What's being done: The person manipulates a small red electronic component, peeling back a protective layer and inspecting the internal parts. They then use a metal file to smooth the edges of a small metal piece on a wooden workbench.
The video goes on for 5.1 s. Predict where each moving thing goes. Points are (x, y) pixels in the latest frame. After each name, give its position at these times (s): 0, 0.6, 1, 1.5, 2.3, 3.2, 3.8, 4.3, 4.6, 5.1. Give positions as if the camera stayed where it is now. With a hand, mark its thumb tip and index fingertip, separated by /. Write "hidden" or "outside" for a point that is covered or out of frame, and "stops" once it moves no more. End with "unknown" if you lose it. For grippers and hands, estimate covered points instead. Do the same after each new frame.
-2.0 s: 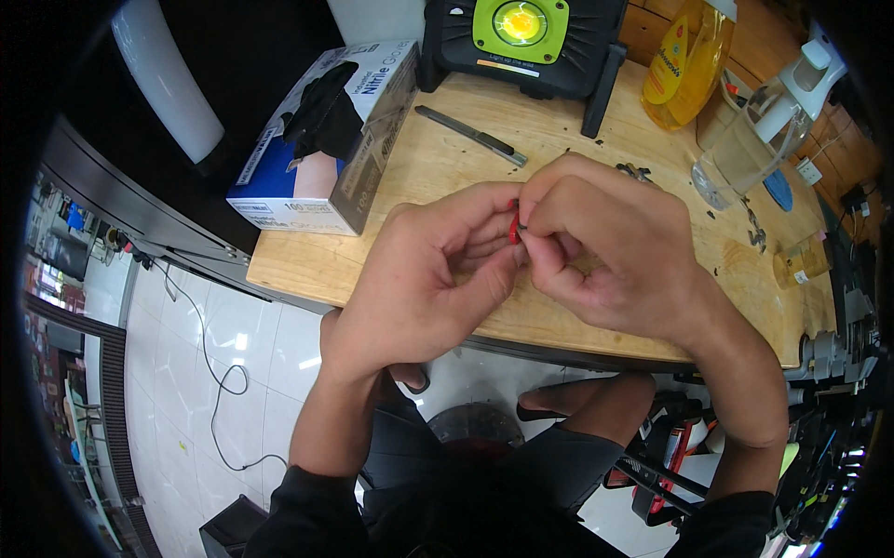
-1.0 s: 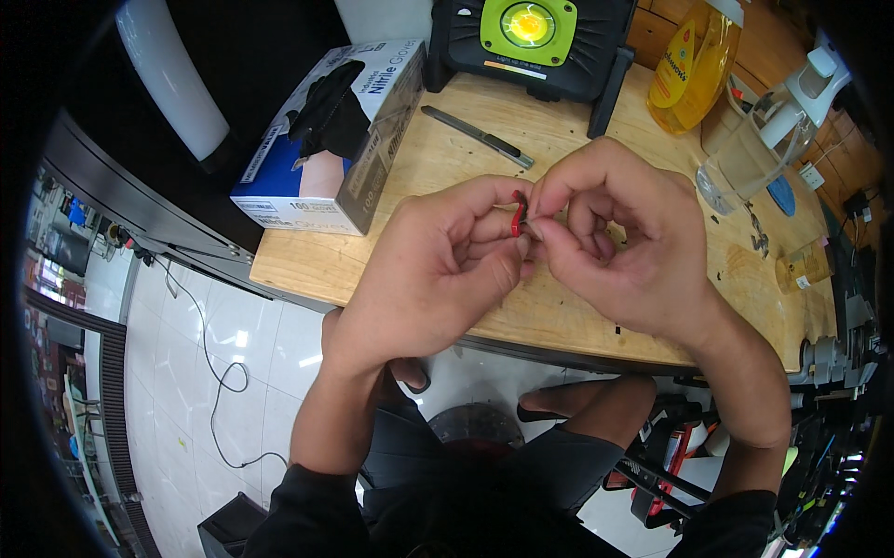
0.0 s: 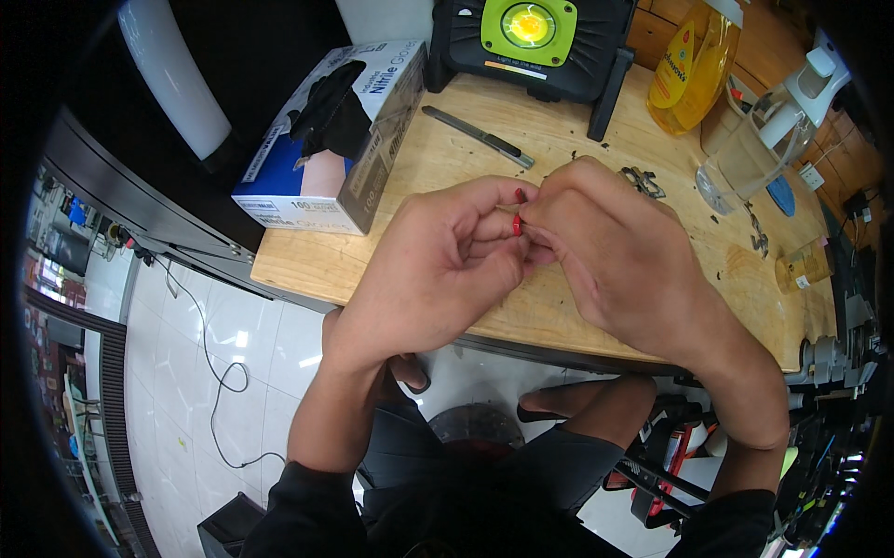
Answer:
left hand: (520, 253)/(539, 197) (530, 258)/(551, 218) (525, 252)/(545, 213) (518, 251)/(541, 217) (521, 251)/(535, 206) (527, 250)/(541, 189) (524, 263)/(532, 194) (519, 256)/(530, 199) (516, 254)/(527, 196) (516, 247)/(523, 191)
right hand: (560, 242)/(541, 223) (553, 249)/(547, 235) (540, 246)/(549, 224) (543, 225)/(553, 210) (541, 226)/(548, 213) (549, 224)/(559, 196) (544, 234)/(548, 199) (545, 233)/(549, 192) (550, 228)/(548, 193) (557, 219)/(544, 206)

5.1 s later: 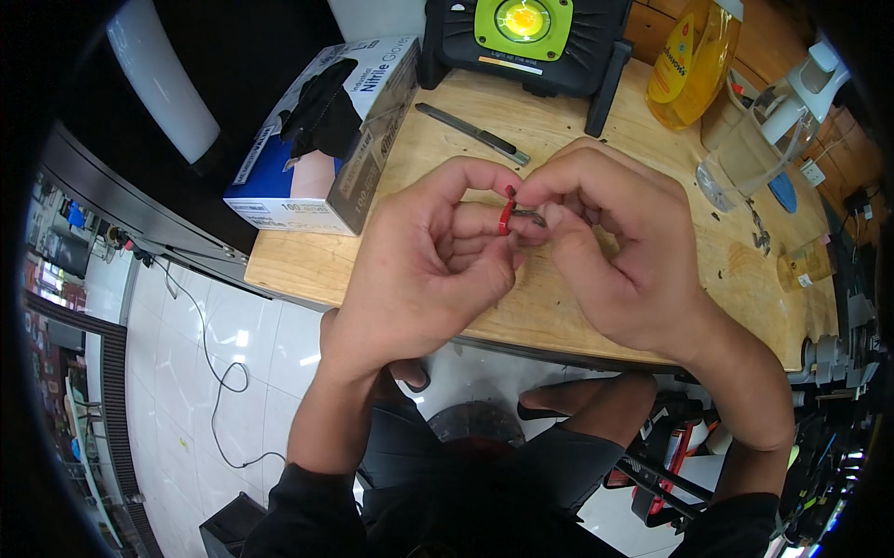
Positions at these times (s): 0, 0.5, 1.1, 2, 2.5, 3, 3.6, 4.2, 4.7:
small red plastic piece: (506, 213) (511, 213) (519, 220) (524, 221) (514, 212) (511, 209) (524, 218) stops
left hand: (511, 246)/(518, 188) (517, 245)/(521, 188) (524, 247)/(534, 190) (525, 251)/(530, 196) (528, 253)/(519, 191) (522, 246)/(516, 185) (528, 250)/(528, 179) (528, 266)/(521, 178) (521, 251)/(531, 184)
right hand: (553, 217)/(539, 204) (535, 228)/(537, 215) (550, 223)/(554, 218) (565, 231)/(562, 226) (572, 213)/(571, 210) (548, 206)/(562, 208) (539, 195)/(562, 173) (536, 218)/(533, 212) (526, 219)/(535, 226)

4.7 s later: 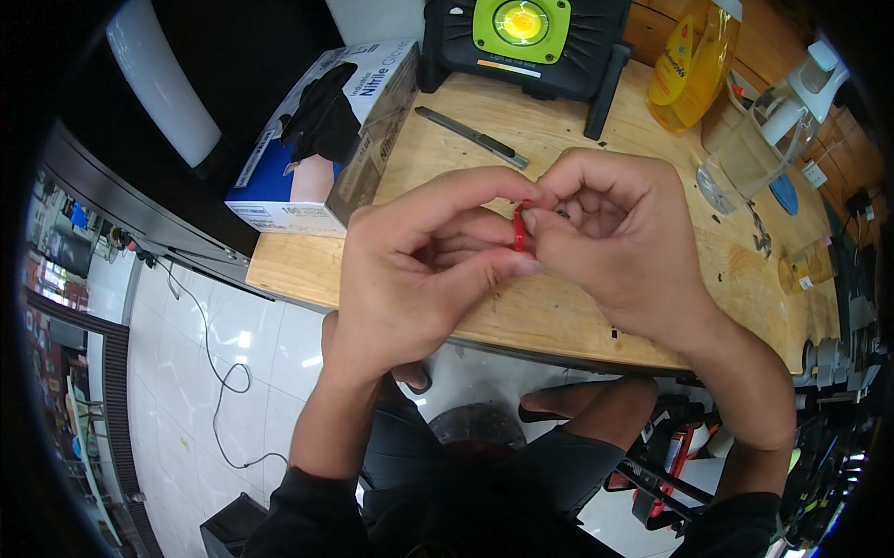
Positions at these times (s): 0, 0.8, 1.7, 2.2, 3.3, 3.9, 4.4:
small red plastic piece: (520, 227) (530, 225) (518, 198) (529, 199) (522, 240) (519, 228) (518, 214)
dark adhesive backing strip: hidden (581, 217) (535, 207) hidden hidden (531, 219) (591, 218)
left hand: (518, 255)/(528, 188) (526, 270)/(528, 192) (493, 197)/(503, 195) (504, 207)/(510, 204) (507, 235)/(507, 238) (498, 231)/(501, 228) (493, 218)/(492, 221)
right hand: (522, 222)/(532, 230) (552, 222)/(553, 218) (543, 211)/(543, 215) (516, 227)/(534, 224) (537, 256)/(544, 246) (541, 232)/(564, 225) (520, 237)/(578, 230)

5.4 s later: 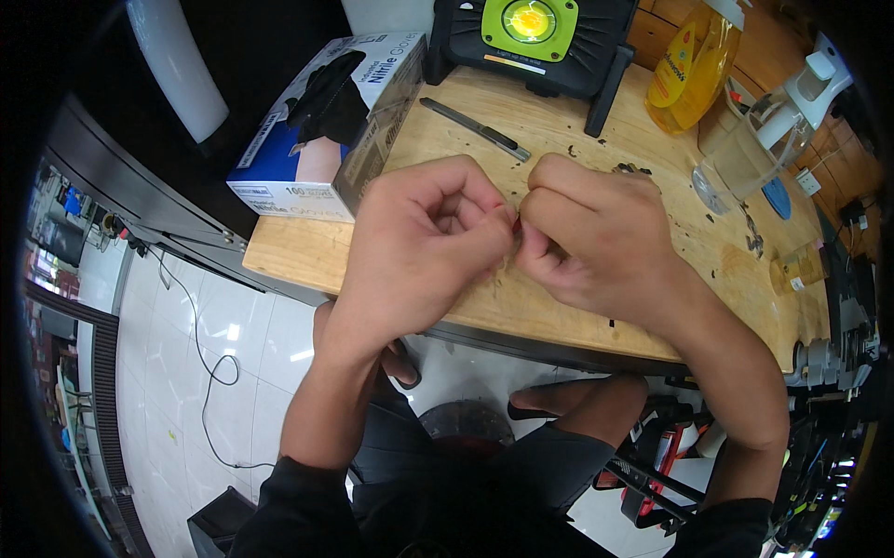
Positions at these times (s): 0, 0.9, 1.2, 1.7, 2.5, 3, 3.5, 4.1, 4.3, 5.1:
small red plastic piece: (517, 223) (507, 200) (493, 196) (493, 190) (514, 181) (511, 179) (518, 193) (517, 195) (525, 203) (515, 185)
left hand: (507, 222)/(501, 226) (486, 191)/(488, 200) (469, 179)/(476, 197) (469, 177)/(475, 190) (491, 174)/(495, 184) (514, 211)/(507, 184) (523, 230)/(510, 196) (524, 228)/(511, 196) (520, 226)/(511, 197) (496, 188)/(503, 182)
right hand: (535, 231)/(548, 226) (603, 130)/(612, 132) (621, 104)/(661, 144) (580, 143)/(586, 136) (537, 194)/(526, 195) (544, 184)/(523, 192) (540, 193)/(529, 205) (539, 192)/(530, 203) (545, 198)/(536, 207) (547, 190)/(536, 202)

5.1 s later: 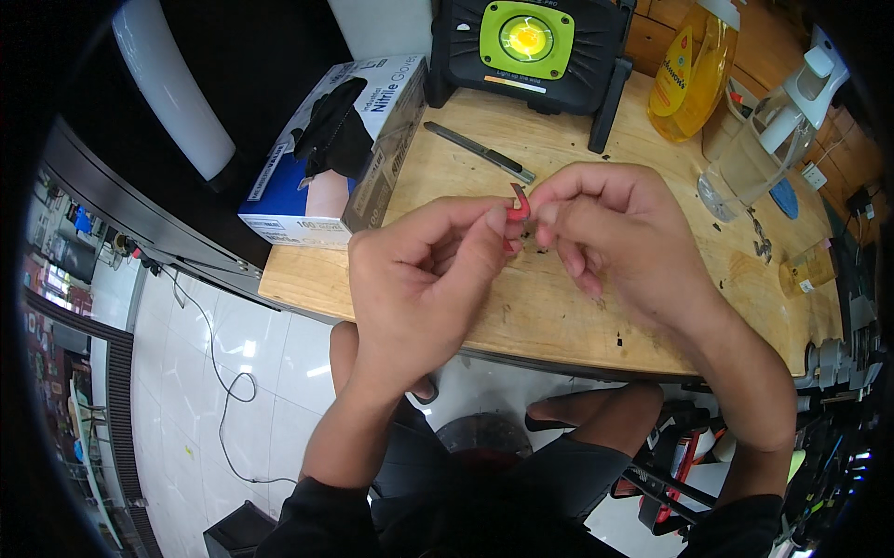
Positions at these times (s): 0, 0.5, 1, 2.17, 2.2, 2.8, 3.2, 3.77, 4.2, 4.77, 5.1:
small red plastic piece: (518, 211) (508, 212) (522, 226) (541, 225) (542, 225) (547, 227) (548, 226) (539, 219) stops
left hand: (500, 216)/(506, 208) (487, 201)/(507, 210) (506, 215)/(510, 209) (506, 222)/(509, 199) (508, 221)/(512, 198) (497, 229)/(507, 213) (500, 216)/(506, 202) (519, 213)/(521, 204) (508, 210)/(513, 206) (517, 206)/(533, 197) (522, 203)/(534, 202)
right hand: (550, 214)/(539, 226) (534, 206)/(548, 226) (545, 213)/(553, 230) (547, 204)/(552, 220) (549, 204)/(552, 220) (547, 199)/(551, 222) (550, 198)/(558, 222) (546, 199)/(552, 216) stops

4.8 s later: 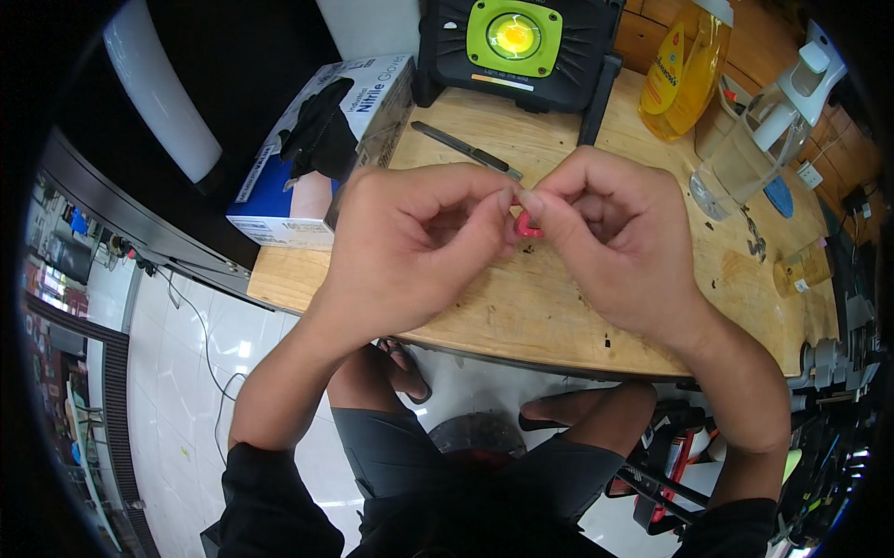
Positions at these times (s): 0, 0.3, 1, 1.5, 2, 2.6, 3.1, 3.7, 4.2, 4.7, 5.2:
small red plastic piece: (524, 222) (528, 218) (534, 213) (535, 222) (540, 228) (531, 223) (512, 252) (756, 242) (753, 217) (763, 273) (763, 273)
small gray metal piece: hidden hidden hidden hidden hidden hidden hidden (626, 190) (626, 190) (623, 191) (615, 206)
left hand: (502, 206)/(518, 197) (506, 203)/(519, 202) (480, 199)/(502, 182) (472, 229)/(481, 214) (462, 222)/(475, 214) (504, 201)/(498, 206) (464, 156)/(454, 187) (474, 183)/(464, 136) (482, 192)/(477, 150) (494, 199)/(496, 168) (529, 226)/(529, 184)
right hand: (531, 202)/(538, 214) (534, 198)/(541, 214) (537, 196)/(545, 210) (529, 203)/(544, 224) (526, 204)/(546, 227) (529, 202)/(542, 222) (515, 239)/(530, 242) (743, 206)/(752, 223) (752, 236)/(756, 233) (637, 212)/(644, 197) (611, 218)/(614, 201)

